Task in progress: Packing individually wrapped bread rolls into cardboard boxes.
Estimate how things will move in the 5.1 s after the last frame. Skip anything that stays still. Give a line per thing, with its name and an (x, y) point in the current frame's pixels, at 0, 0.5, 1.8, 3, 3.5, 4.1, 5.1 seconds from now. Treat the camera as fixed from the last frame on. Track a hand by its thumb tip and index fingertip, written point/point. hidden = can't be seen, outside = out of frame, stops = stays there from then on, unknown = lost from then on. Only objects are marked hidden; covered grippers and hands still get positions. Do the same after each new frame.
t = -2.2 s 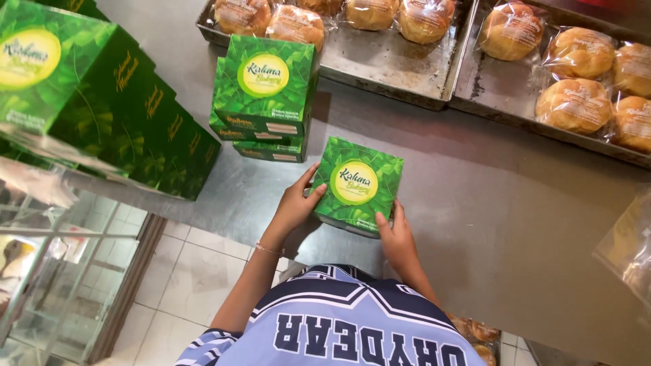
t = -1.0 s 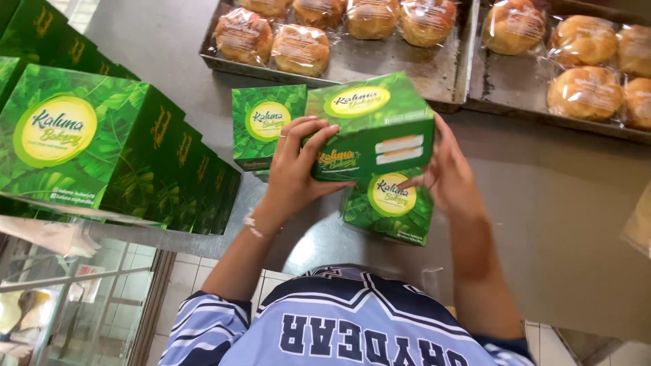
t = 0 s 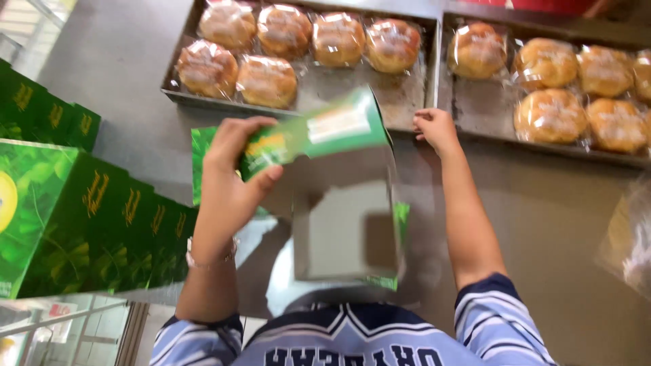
green bakery box: (331, 193) (337, 162) (365, 236) (353, 259) (345, 263) (347, 265) (333, 278)
wrapped bread roll: (393, 46) (396, 50) (356, 276) hidden hidden hidden hidden
left hand: (290, 167)/(272, 124) (309, 150)/(287, 108) (360, 209)/(317, 155) (314, 290)/(326, 274) (301, 292)/(319, 271) (284, 271)/(314, 264) (280, 284)/(294, 271)
right hand: (414, 119)/(413, 114) (423, 59)/(419, 61) (416, 239)/(427, 226) (406, 235)/(419, 222) (407, 241)/(415, 227) (413, 247)/(420, 233) (398, 267)/(409, 254)

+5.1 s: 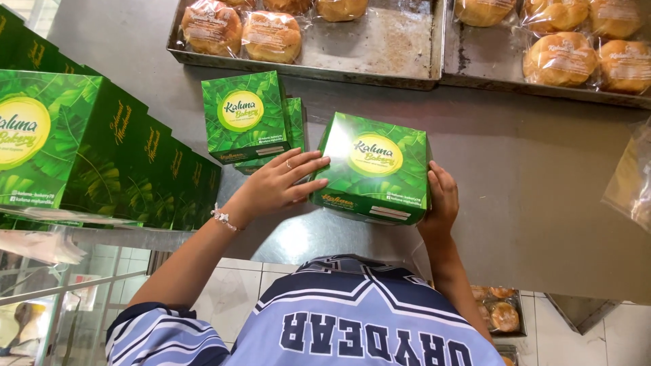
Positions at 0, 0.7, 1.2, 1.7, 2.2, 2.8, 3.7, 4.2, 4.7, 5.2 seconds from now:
green bakery box: (372, 168) (379, 181) (370, 183) (371, 179) (383, 214) stops
green bakery box: (245, 115) (245, 115) (245, 115) (245, 115) (245, 115) (227, 72) (439, 175) (461, 170) (469, 164) (460, 139)
left hand: (309, 199)/(327, 181) (317, 220)/(336, 202) (319, 215)/(313, 162) (335, 212)/(335, 168) (252, 131)/(211, 106) (216, 100)/(190, 88) (362, 212)/(385, 198) (383, 222)/(376, 170) (403, 208)/(389, 146) (404, 209)/(366, 131)
right hand: (417, 189)/(429, 172) (407, 198)/(428, 185) (437, 212)/(440, 183) (409, 224)/(423, 184) (422, 158)/(428, 121) (268, 105)/(285, 70) (508, 203)/(482, 183) (533, 231)/(541, 234) (422, 217)/(431, 201) (449, 217)/(444, 214)

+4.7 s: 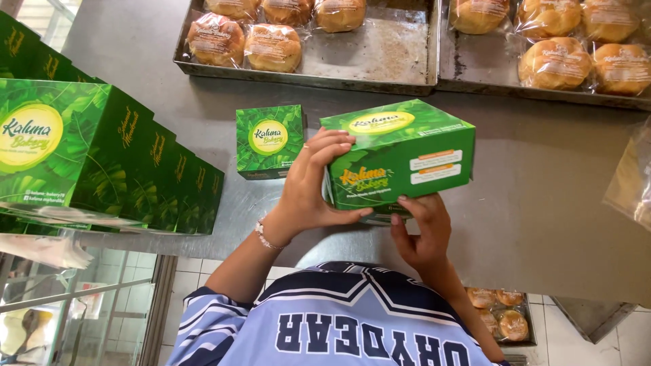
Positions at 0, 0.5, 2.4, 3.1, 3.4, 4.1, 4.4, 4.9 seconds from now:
green bakery box: (397, 158) (395, 146) (387, 108) (428, 136) (428, 138) (413, 133) (410, 156) (391, 169)
wrapped bread roll: (273, 49) (273, 49) hidden (418, 202) (399, 184) (390, 189) (384, 201) hidden
left hand: (369, 207)/(347, 146) (362, 206)/(321, 132) (341, 52)/(305, 15) (412, 87)/(372, 41) (419, 95)/(382, 48) (338, 148)/(335, 97) (318, 154)/(332, 110) (327, 145)/(336, 124)
right hand: (394, 216)/(399, 199) (420, 215)/(413, 212) unknown

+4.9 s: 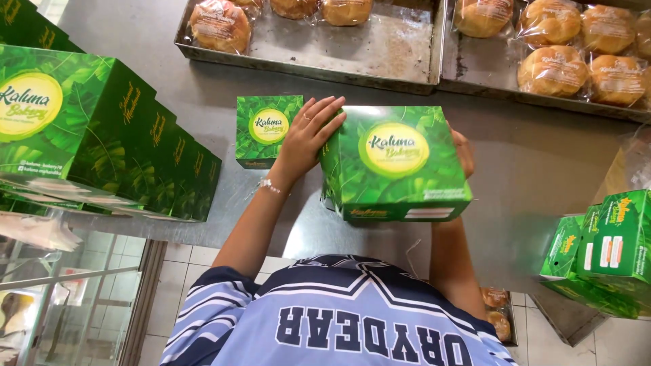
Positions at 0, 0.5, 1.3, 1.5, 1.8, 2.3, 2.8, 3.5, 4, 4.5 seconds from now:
green bakery box: (378, 217) (378, 217) (378, 217) (310, 201) (281, 204) stops
green bakery box: (332, 193) (332, 193) (332, 193) (333, 191) (287, 196) stops
green bakery box: (395, 161) (395, 178) (395, 178) (392, 182) (299, 198) stops
green bakery box: (267, 129) (267, 129) (271, 148) (275, 149) (280, 162) (284, 203) (276, 231) (273, 216) (241, 189) (242, 202)
left hand: (333, 134)/(345, 112) (340, 190)/(328, 139) (257, 146)/(215, 140) (260, 150)/(248, 151) (263, 166)/(251, 158) (258, 210)/(245, 193) (251, 284)/(241, 219) (258, 256)/(235, 216) (251, 238)/(212, 206) (247, 244)/(203, 222)
right hand: (426, 130)/(434, 117) (476, 205)/(469, 169) (479, 207)/(467, 200) (415, 242)/(414, 242) (353, 275)/(352, 270) (315, 245)/(328, 226) (320, 237)/(319, 226) (297, 232)/(301, 217) (305, 214)/(324, 192) (299, 106)/(301, 100)

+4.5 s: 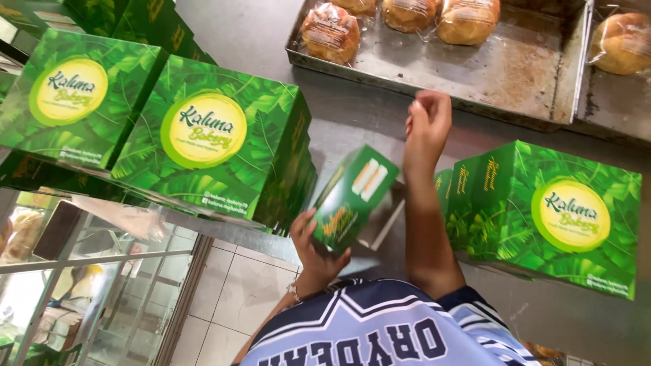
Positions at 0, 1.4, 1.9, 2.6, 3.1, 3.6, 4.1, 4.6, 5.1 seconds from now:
green bakery box: (466, 203) (466, 203) (466, 203) (466, 203) (466, 203) (466, 203) (466, 203) (466, 203) (601, 234)
green bakery box: (561, 219) (561, 219) (561, 219) (561, 219) (561, 219) (561, 219) (561, 219) (561, 219) outside
green bakery box: (356, 201) (381, 205) (477, 95) (648, 109) outside (631, 100) (584, 137) outside (617, 148)
wrapped bread roll: (330, 34) hidden hidden outside outside (609, 160) hidden hidden hidden
left hand: (350, 243)/(314, 219) (352, 199)/(330, 182) (395, 85)/(372, 50) (564, 53)/(554, 5) (566, 85)/(590, 25) (518, 75)/(530, 52) (506, 104)/(552, 79) (561, 209)/(591, 159) (530, 214)/(520, 143)

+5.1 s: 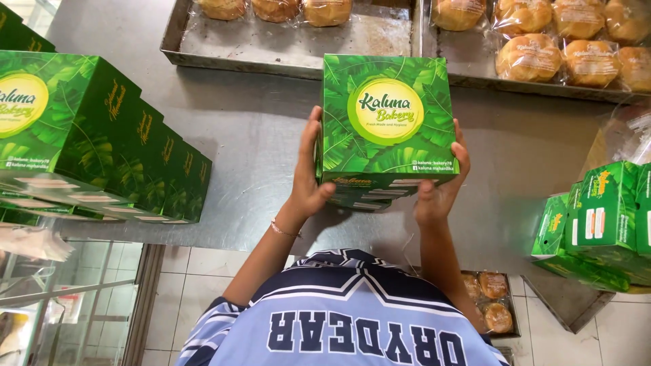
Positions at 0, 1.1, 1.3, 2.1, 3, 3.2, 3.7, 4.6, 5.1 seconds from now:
green bakery box: (364, 199) (357, 203) (344, 188) (227, 137) hidden hidden hidden hidden hidden
green bakery box: (374, 191) (370, 195) (356, 181) (244, 125) hidden hidden hidden hidden hidden
green bakery box: (381, 182) (373, 178) (358, 161) (217, 99) hidden hidden hidden hidden hidden
green bakery box: (387, 117) (382, 121) (362, 96) (159, 24) (9, 11) stops
left hand: (331, 184)/(316, 123) (312, 198)/(306, 176) (297, 194)/(291, 176) (147, 258)/(144, 252) outside outside outside outside outside
right hand: (426, 184)/(454, 143) (362, 211)/(369, 196) (349, 196)/(354, 182) (230, 151)/(239, 118) (190, 135)/(180, 125) (198, 144)/(191, 125) (145, 237)/(142, 241) outside outside

